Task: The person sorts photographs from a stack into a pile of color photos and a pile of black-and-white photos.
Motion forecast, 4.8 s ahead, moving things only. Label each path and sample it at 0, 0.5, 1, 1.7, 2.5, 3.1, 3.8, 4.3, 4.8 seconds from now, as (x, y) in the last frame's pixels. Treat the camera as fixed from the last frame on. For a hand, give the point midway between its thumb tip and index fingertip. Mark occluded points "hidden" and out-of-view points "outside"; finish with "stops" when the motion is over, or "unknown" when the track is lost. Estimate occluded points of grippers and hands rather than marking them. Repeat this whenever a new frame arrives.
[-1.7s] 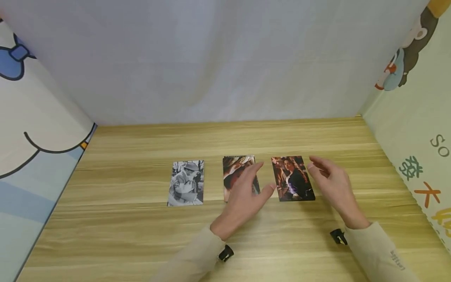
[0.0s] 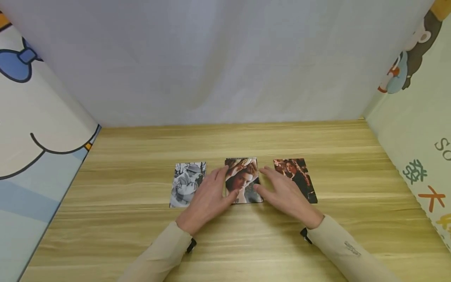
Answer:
color close-up photo of a young man: (243, 180) (243, 181) (243, 181) (242, 180) (242, 179) (242, 177) (244, 175) (250, 172) (259, 171)
right hand: (254, 174) (250, 174) (249, 175) (247, 176) (248, 174) (251, 173) (258, 172) (264, 170) (272, 168)

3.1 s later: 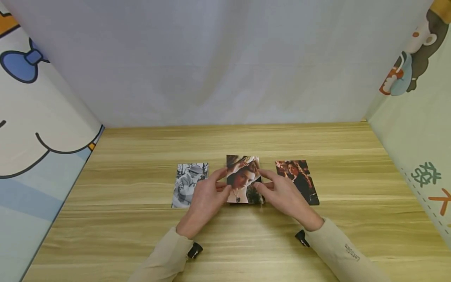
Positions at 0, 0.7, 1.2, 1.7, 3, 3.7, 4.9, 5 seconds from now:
color close-up photo of a young man: (244, 179) (246, 176) (251, 174) (260, 173) (282, 173) (291, 174) (297, 178) (297, 177)
left hand: (226, 175) (226, 174) (229, 172) (239, 174) (260, 174) (268, 175) (274, 180) (275, 180)
right hand: (252, 174) (259, 173) (265, 171) (274, 170) (294, 172) (302, 171) (308, 174) (307, 174)

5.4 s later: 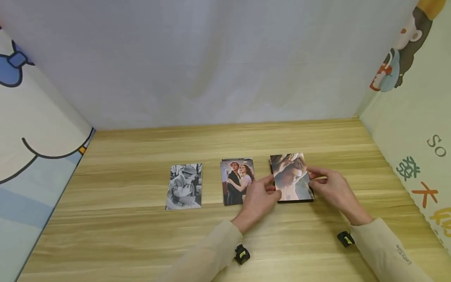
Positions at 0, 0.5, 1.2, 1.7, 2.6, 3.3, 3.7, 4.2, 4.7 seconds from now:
left hand: (271, 181) (273, 182) (276, 181) (275, 183) (231, 171) (223, 176) stops
right hand: (300, 174) (300, 175) (299, 175) (302, 166) (282, 164) (258, 170) (252, 173) (249, 176) (248, 177)

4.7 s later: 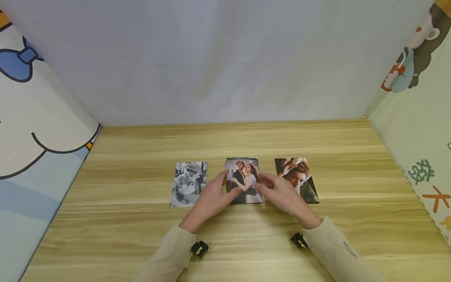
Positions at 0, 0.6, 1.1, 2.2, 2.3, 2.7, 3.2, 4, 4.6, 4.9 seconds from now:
color photo of an embracing couple in suit and lilac dress: (244, 181) (244, 181) (246, 178) (249, 175) (251, 175) (254, 175) (263, 173) (282, 174) (291, 174) (295, 174)
left hand: (231, 176) (229, 173) (227, 172) (229, 174) (231, 174) (234, 174) (243, 174) (260, 175) (269, 176) (273, 176)
right hand: (253, 177) (254, 176) (257, 174) (262, 172) (263, 172) (266, 171) (275, 171) (292, 171) (301, 170) (305, 171)

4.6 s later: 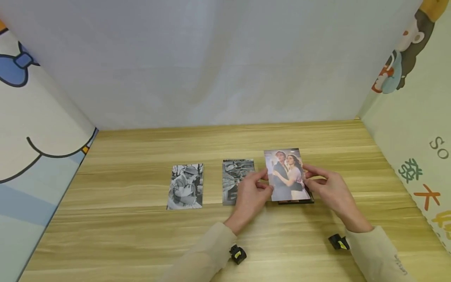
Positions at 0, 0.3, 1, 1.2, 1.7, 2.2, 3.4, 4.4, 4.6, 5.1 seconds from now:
left hand: (264, 177) (269, 177) (272, 177) (272, 178) (272, 179) (272, 179) (272, 180) (274, 188) (274, 178) (260, 173)

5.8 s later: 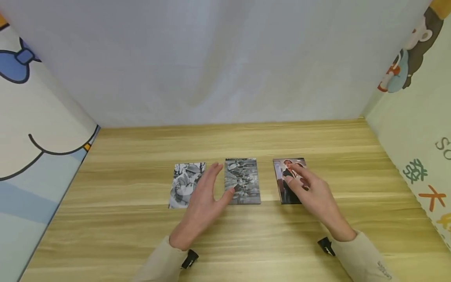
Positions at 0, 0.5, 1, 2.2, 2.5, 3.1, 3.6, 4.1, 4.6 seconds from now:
right hand: (282, 168) (267, 173) (258, 175) (250, 178) (250, 178) (249, 178) (251, 176) (252, 176) (253, 173)

